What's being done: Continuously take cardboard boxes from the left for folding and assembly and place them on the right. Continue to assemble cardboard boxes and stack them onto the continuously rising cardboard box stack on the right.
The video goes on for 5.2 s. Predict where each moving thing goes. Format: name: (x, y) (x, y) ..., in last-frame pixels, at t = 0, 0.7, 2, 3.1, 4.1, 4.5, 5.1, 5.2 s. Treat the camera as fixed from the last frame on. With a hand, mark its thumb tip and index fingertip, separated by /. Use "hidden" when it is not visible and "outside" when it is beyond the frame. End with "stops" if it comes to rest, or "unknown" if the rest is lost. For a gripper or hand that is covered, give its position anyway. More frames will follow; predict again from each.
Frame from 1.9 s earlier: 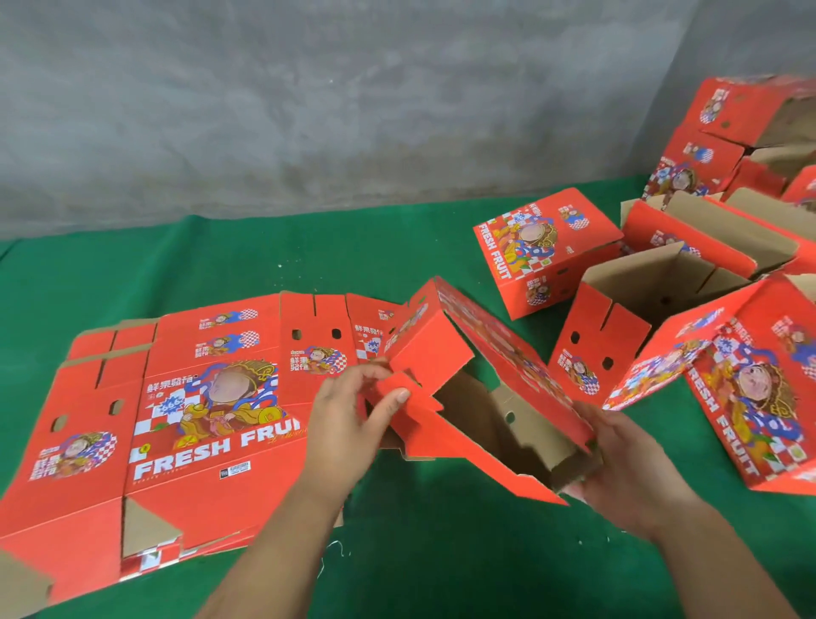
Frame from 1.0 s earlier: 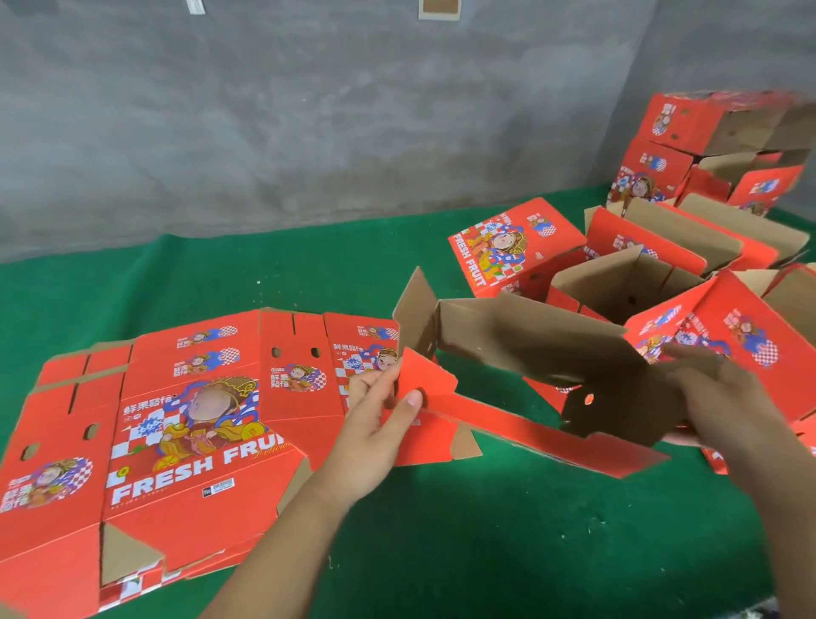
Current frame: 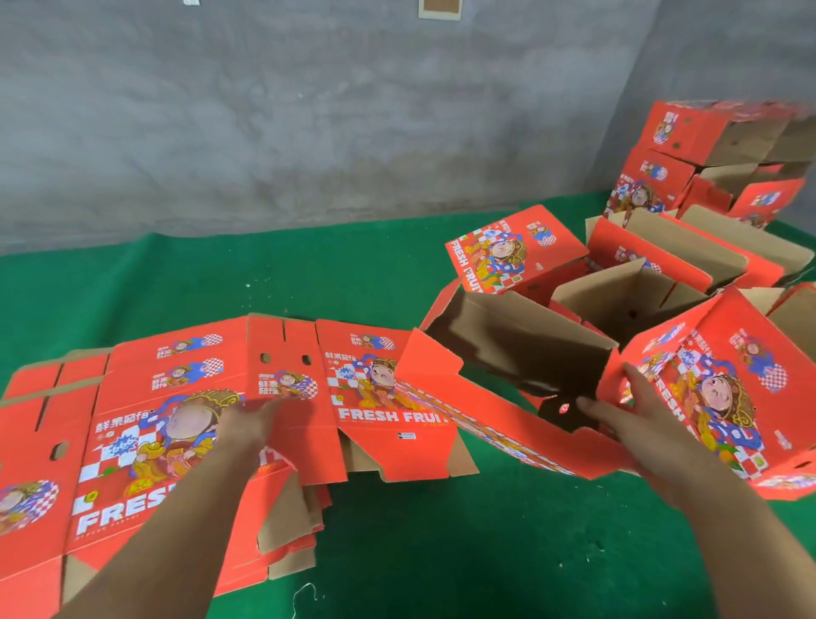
red fruit carton: (510, 383) (477, 372) (528, 406) (550, 436) (523, 438) (536, 436) (527, 463) (527, 462)
red fruit carton: (344, 396) (284, 409) stops
left hand: (285, 401)/(268, 409) (190, 404)/(171, 405) (424, 411)/(419, 415) (441, 415)/(454, 376) (478, 338)/(462, 337) (482, 329)/(463, 362) (489, 403)/(448, 368) (478, 386)/(457, 376)
right hand: (572, 397)/(607, 358) (603, 407)/(592, 382) (655, 380)/(649, 386) (512, 427)/(544, 356) (600, 456)/(634, 401) (608, 468)/(593, 451) (555, 423)/(600, 398) (559, 417)/(594, 401)

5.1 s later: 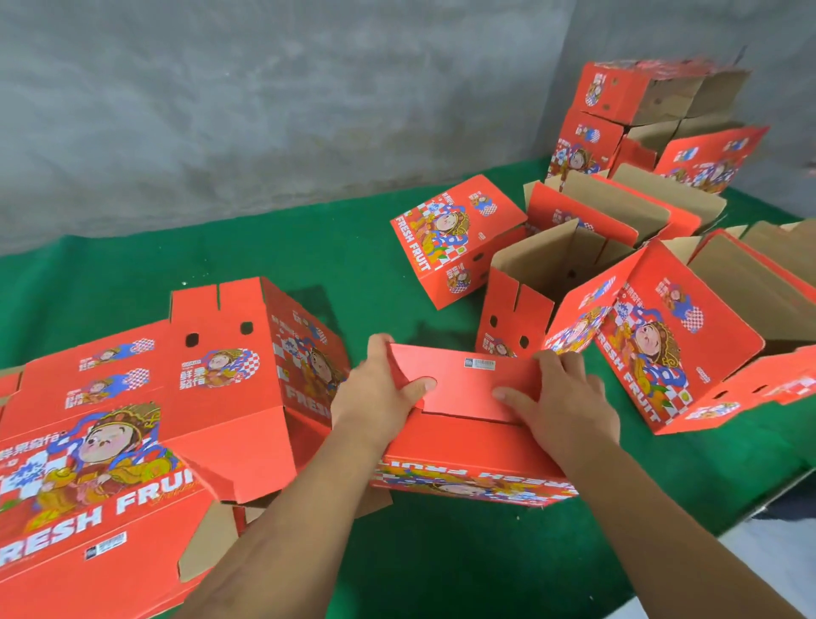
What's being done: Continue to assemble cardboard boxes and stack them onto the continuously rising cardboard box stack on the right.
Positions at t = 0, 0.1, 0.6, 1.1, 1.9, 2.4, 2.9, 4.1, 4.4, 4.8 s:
red fruit carton: (469, 428) (467, 428) (475, 386) (458, 412) (487, 439) (413, 317) (372, 247) stops
red fruit carton: (261, 383) (261, 383) (261, 383) (261, 383) (261, 383) (283, 412) (286, 382) (421, 425) (422, 420) (420, 416)
left hand: (431, 375)/(389, 345) (417, 359)/(397, 352) (346, 429)/(349, 371) (353, 418)/(331, 375) (377, 417)/(377, 393) (225, 447)/(142, 442) (257, 412)/(252, 404) (307, 380)/(335, 396) (293, 376)/(304, 363) (297, 374)/(332, 399)
right hand: (495, 386)/(537, 357) (496, 380)/(532, 361) (562, 394)/(524, 412) (536, 432)/(506, 425) (552, 492)/(547, 442) (407, 356)/(485, 306) (355, 512)/(349, 412) (367, 452)/(349, 407) (392, 450)/(311, 388) (398, 459)/(318, 425)

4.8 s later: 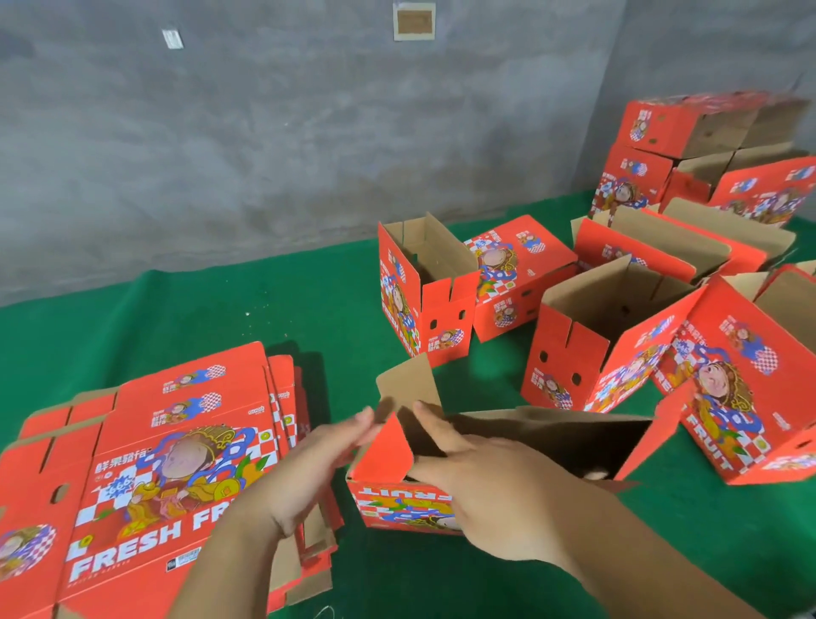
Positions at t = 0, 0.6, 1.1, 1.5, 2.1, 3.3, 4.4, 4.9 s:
red fruit carton: (504, 453) (474, 437) (465, 440) (467, 443) (445, 435) (464, 445) (464, 443) (469, 484)
left hand: (370, 406)/(395, 430) (375, 405)/(379, 382) (376, 414)/(373, 413) (374, 409)/(378, 436) (383, 415)/(356, 395) (351, 443)/(373, 406) (410, 382)/(392, 343) (430, 453)/(378, 388)
right hand: (462, 494)/(388, 456) (556, 430)/(548, 378) (545, 403)/(534, 403) (543, 415)/(539, 405) (496, 425)/(488, 385) (412, 432)/(446, 371) (526, 454)/(530, 426) (484, 479)/(504, 404)

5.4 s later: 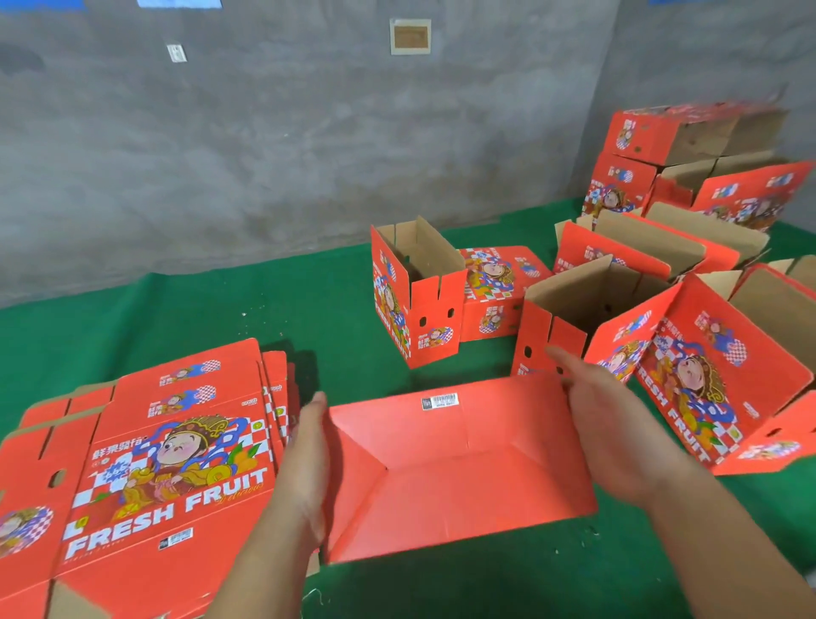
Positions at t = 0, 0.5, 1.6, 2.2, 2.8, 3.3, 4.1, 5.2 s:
red fruit carton: (453, 459) hidden (676, 471) (645, 438) (741, 395) (624, 377) stops
red fruit carton: (140, 479) (140, 479) (140, 479) (140, 479) (140, 479) (134, 480) (290, 436) (464, 418)
left hand: (327, 395)/(360, 421) (337, 442)/(338, 383) (470, 451)/(487, 438) (510, 440)/(527, 418) (497, 438)/(492, 408) (309, 421)/(297, 406) (414, 494)/(457, 431) (320, 380)/(339, 377)
right hand: (543, 369)/(514, 365) (572, 442)/(522, 429) (691, 591)/(790, 540) (599, 552)/(693, 533) (646, 444)/(694, 469) (365, 478)/(380, 417) (438, 435)/(425, 426) (591, 427)/(575, 439)

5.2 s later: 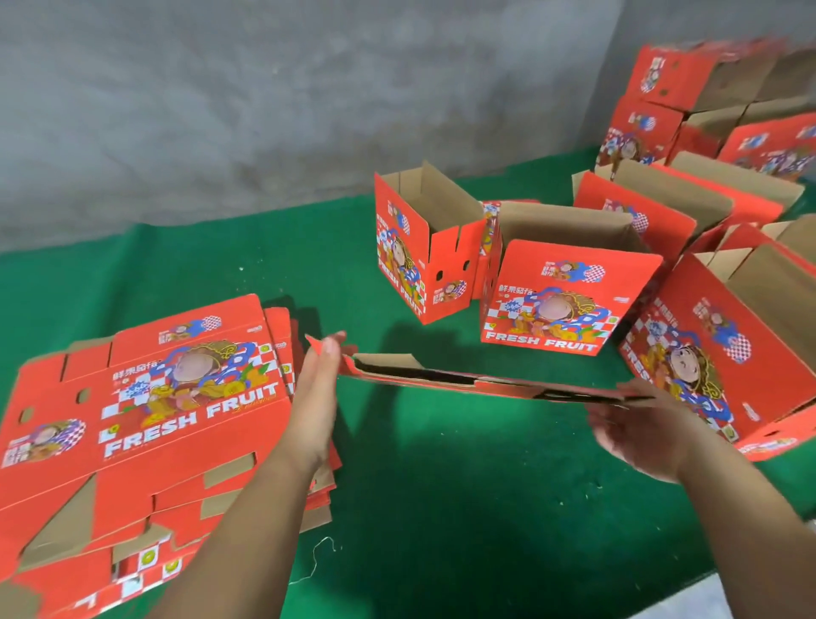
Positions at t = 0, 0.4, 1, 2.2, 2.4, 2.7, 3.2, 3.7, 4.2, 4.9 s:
red fruit carton: (485, 380) (505, 367) (482, 396) (489, 380) (486, 378) (488, 374) (485, 382) (474, 403) (469, 421) (462, 364)
left hand: (331, 339)/(349, 336) (392, 329)/(384, 342) (380, 346)/(396, 344) (409, 369)/(365, 333) (414, 368)/(388, 330) (415, 357)/(423, 344) (418, 348)/(420, 312) (418, 337)/(400, 302) (422, 390)/(383, 344) (348, 363)/(339, 314)
right hand: (610, 389)/(591, 401) (595, 324)/(558, 338) (585, 328)/(602, 298) (516, 358)/(539, 301) (521, 373)/(550, 310) (535, 359)/(554, 302) (581, 375)/(662, 315) (537, 372)/(530, 380) (491, 392)/(533, 345) (544, 352)/(500, 377)

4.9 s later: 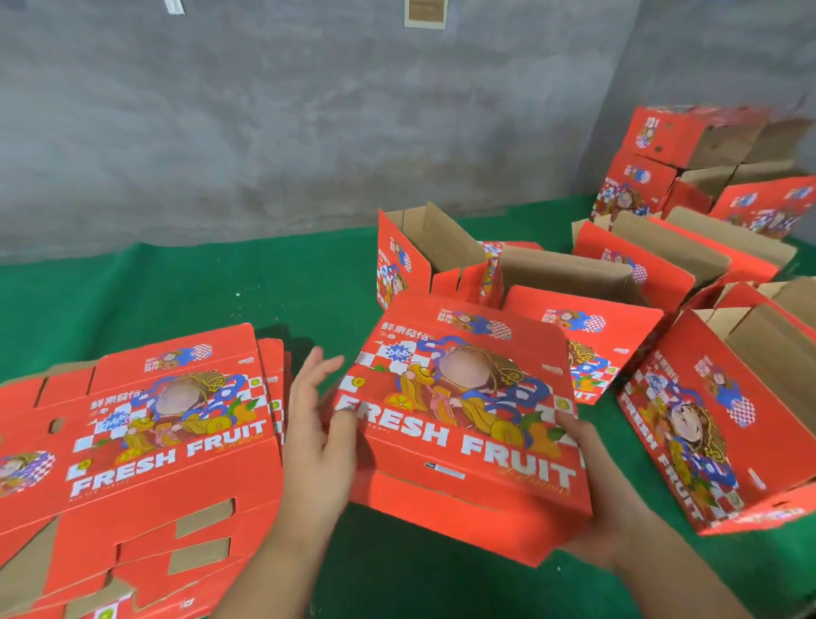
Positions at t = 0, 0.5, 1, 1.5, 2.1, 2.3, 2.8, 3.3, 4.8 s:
red fruit carton: (462, 415) (437, 315) (381, 303) stops
red fruit carton: (140, 434) (140, 434) (129, 449) (125, 463) (150, 462) (161, 462) (208, 482) (366, 471) (432, 429)
left hand: (344, 411)/(338, 360) (392, 421)/(394, 370) (289, 465)/(267, 449) (261, 567)/(284, 495) (293, 509)/(278, 474) (270, 513)/(282, 494) (346, 481)/(337, 492) (503, 425)/(505, 433) (290, 394)/(271, 369)
right hand: (549, 411)/(501, 432) (405, 390)/(489, 337) (345, 494)/(339, 499) (298, 512)/(299, 503) (341, 508)/(336, 508) (365, 511)/(362, 509) (396, 524)/(411, 459) (474, 458)/(492, 421) (549, 391)/(537, 369)

